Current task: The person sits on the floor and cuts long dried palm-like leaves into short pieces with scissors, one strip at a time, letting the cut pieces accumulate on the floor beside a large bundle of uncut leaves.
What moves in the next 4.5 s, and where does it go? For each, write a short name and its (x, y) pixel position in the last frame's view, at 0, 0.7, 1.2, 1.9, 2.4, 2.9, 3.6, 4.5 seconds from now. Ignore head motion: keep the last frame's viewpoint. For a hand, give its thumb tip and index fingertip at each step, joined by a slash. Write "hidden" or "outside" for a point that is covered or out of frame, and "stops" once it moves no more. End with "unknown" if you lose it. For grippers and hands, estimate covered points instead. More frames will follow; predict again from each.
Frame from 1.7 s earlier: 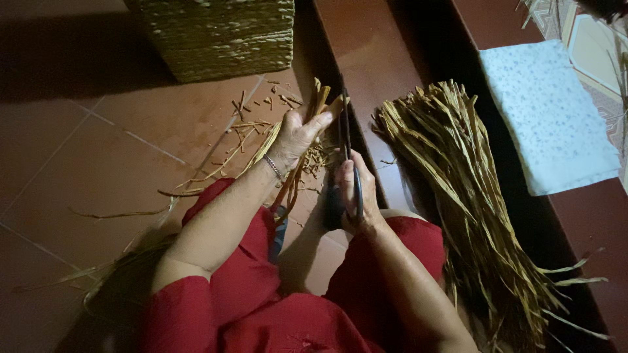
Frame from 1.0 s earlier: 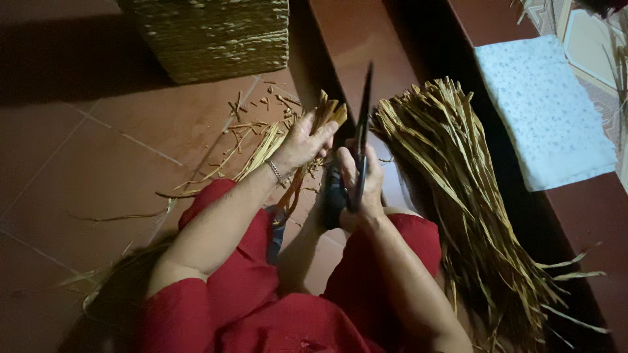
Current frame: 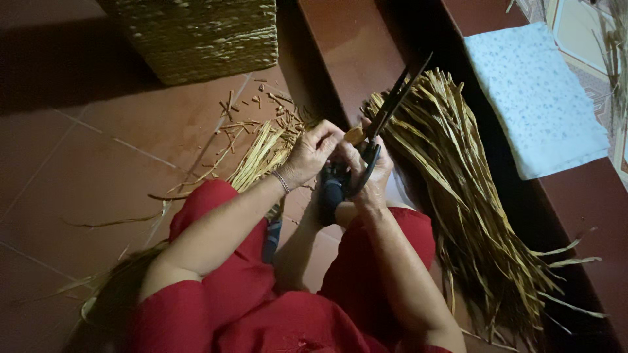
large black scissors: (378, 126) (414, 129) (414, 132) (341, 200) (335, 216) (330, 224) (330, 209) (349, 165)
small bunch of dried leaf strips: (304, 169) (317, 154) (283, 134) (250, 143) (239, 135) (235, 145) (261, 146) (270, 158)
left hand: (339, 135)/(340, 137) (334, 153)/(336, 144) (271, 117)/(288, 121) (194, 70)/(200, 77) (176, 46)/(188, 48) (196, 43)/(210, 46) (270, 79)/(280, 83) (314, 118)/(318, 124)
right hand: (345, 144)/(361, 122) (380, 131)/(395, 120) (386, 143)/(394, 124) (342, 218)/(333, 198) (346, 225)/(341, 227) (342, 230)/(339, 228) (333, 228)/(338, 206) (350, 178)/(343, 175)

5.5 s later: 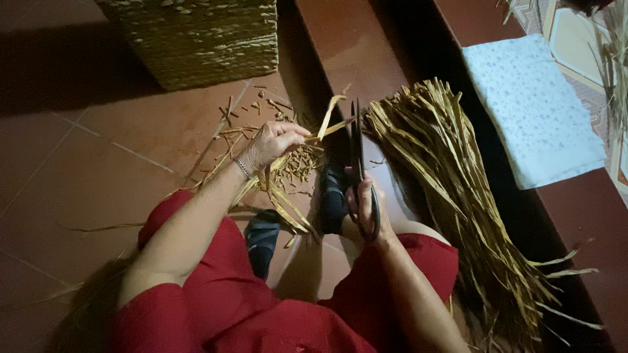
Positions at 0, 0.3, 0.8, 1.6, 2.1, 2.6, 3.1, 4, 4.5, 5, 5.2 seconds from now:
large black scissors: (359, 169) (369, 171) (354, 172) (369, 173) (378, 160) (450, 173) outside outside (552, 318) (536, 238) (528, 198)
small bunch of dried leaf strips: (269, 172) (271, 173) (274, 165) (272, 170) (292, 190) (334, 190) (463, 204) (483, 218) hidden hidden hidden
left hand: (300, 138)/(308, 139) (298, 138)/(308, 140) (275, 129)/(287, 133) (278, 131)/(292, 135) (330, 169)/(337, 146) (312, 208)/(314, 203) (314, 176)/(317, 172) (447, 158)/(452, 153) (442, 151)/(470, 143) (319, 167)/(327, 160) (265, 142)/(266, 140)
right hand: (369, 179)/(349, 172) (378, 178)/(355, 180) (380, 176)/(338, 175) (375, 172)/(351, 176) (339, 175)/(358, 157) (404, 172)/(426, 161) outside (576, 342)/(576, 344) unknown

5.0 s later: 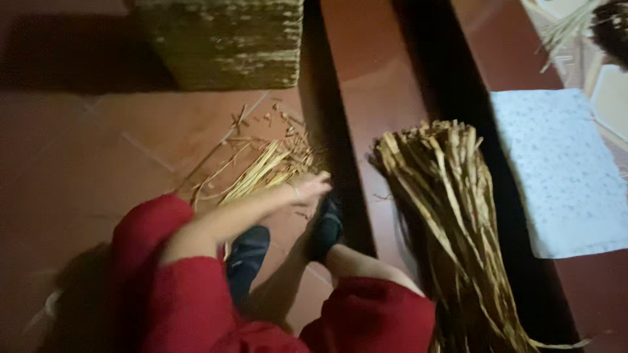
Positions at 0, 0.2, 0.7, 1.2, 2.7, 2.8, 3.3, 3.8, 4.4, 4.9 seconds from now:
large black scissors: (540, 333) (536, 288) (373, 181) (398, 182) (373, 168) (373, 167) (355, 171) (346, 166) (378, 172) (412, 184)
thin bunch of dried leaf strips: hidden hidden hidden (172, 225) (266, 174) (272, 181) (286, 207) (287, 203) (293, 206) (296, 184)
left hand: (317, 193)/(327, 188) (265, 160)/(267, 157) (211, 192)/(211, 187) (228, 191)/(224, 178) (279, 148)/(282, 146) (285, 158)/(288, 155) (288, 198)/(293, 193) (290, 196)/(296, 194) (293, 208)/(298, 202) (287, 185)/(299, 209)
right hand: (582, 316)/(573, 318) (527, 274)/(523, 281) (369, 189)/(367, 194) (389, 184)/(383, 189) (335, 182)/(354, 164) (329, 181)/(351, 164) (318, 180)/(331, 173) (308, 179)/(324, 170) (331, 180)/(349, 168) (363, 180)/(382, 174)

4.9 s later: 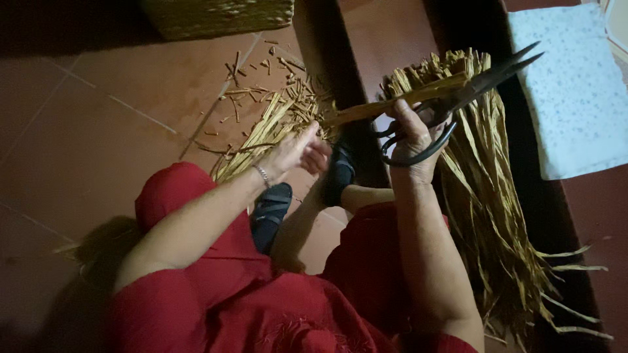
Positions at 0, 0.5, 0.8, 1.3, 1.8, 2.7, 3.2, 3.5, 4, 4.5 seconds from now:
large black scissors: (451, 104) (353, 133) (323, 166) (321, 202) (317, 215) (342, 149) (349, 140) (350, 142) (370, 137) (378, 134)
thin bunch of dried leaf strips: (329, 120) (291, 122) (278, 120) (275, 124) (277, 123) (268, 116) (266, 112) (264, 109) (271, 115) (269, 125)
left hand: (312, 125)/(324, 149) (281, 79)/(288, 81) (260, 56)/(267, 58) (238, 39)/(251, 41) (240, 30)/(249, 29) (302, 70)/(298, 82) (319, 89)/(318, 98) (322, 93)/(318, 104) (305, 77)/(316, 72) (306, 105)/(317, 110)
right hand: (401, 106)/(418, 98) (343, 161)/(337, 148) (320, 204)/(314, 180) (330, 221)/(322, 206) (328, 228)/(324, 217) (347, 165)/(339, 155) (355, 153)/(344, 152) (354, 156)/(352, 166) (386, 141)/(349, 145) (400, 147)/(360, 137)

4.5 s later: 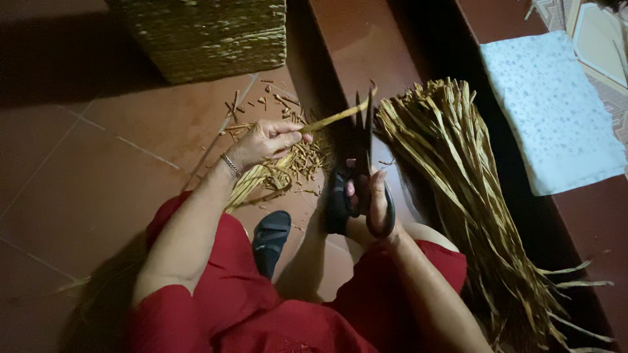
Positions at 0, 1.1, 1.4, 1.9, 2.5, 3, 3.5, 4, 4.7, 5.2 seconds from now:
large black scissors: (366, 160) (367, 146) (371, 144) (582, 201) (593, 325) (569, 350) (571, 254) (398, 150) (405, 154) (419, 127)
thin bunch of dried leaf strips: (265, 157) (310, 182) (320, 181) (399, 170) (498, 225) hidden hidden hidden hidden hidden
bunch of broad dried leaf strips: hidden hidden hidden hidden hidden hidden hidden (235, 192) (242, 155) (310, 172)
left hand: (298, 137)/(308, 141) (331, 172)/(341, 125) (333, 177)/(343, 135) (335, 155)/(339, 154) (462, 154)/(464, 152) (437, 149)/(465, 144) (246, 136)/(242, 129) (259, 170)/(253, 161) (269, 137)/(268, 140) (325, 165)/(331, 155)
right hand: (387, 171)/(351, 164) (344, 168)/(360, 145) (354, 168)/(367, 146) (528, 188)/(558, 186) (565, 293)/(588, 302) (560, 331)/(562, 340) (563, 252)/(559, 253) (400, 161)/(381, 159) (389, 163)/(381, 155) (378, 141)/(401, 120)

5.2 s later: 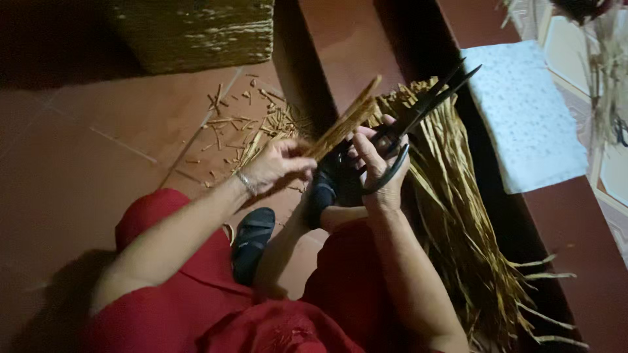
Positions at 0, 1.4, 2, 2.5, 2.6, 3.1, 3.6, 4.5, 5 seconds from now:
large black scissors: (400, 127) (350, 142) (339, 145) (349, 150) (359, 144) (345, 144) (348, 147) (349, 150) (390, 138)
bunch of broad dried leaf strips: (294, 169) (285, 160) (289, 165) (291, 168) (289, 167) (284, 167) (282, 172) (280, 173) (294, 178)
left hand: (309, 162)/(315, 153) (309, 118)/(306, 112) (315, 124)/(311, 123) (317, 126)/(316, 126) (315, 123)/(315, 120) (308, 115)/(321, 120) (319, 130)/(330, 131) (316, 132)/(325, 135) (324, 145)/(328, 135)
right hand: (361, 139)/(384, 120) (348, 151)/(340, 153) (339, 158)/(330, 152) (352, 156)/(334, 162) (361, 153)/(339, 157) (350, 155)/(332, 147) (348, 158)/(334, 157) (359, 159)/(335, 163) (351, 150)/(366, 135)

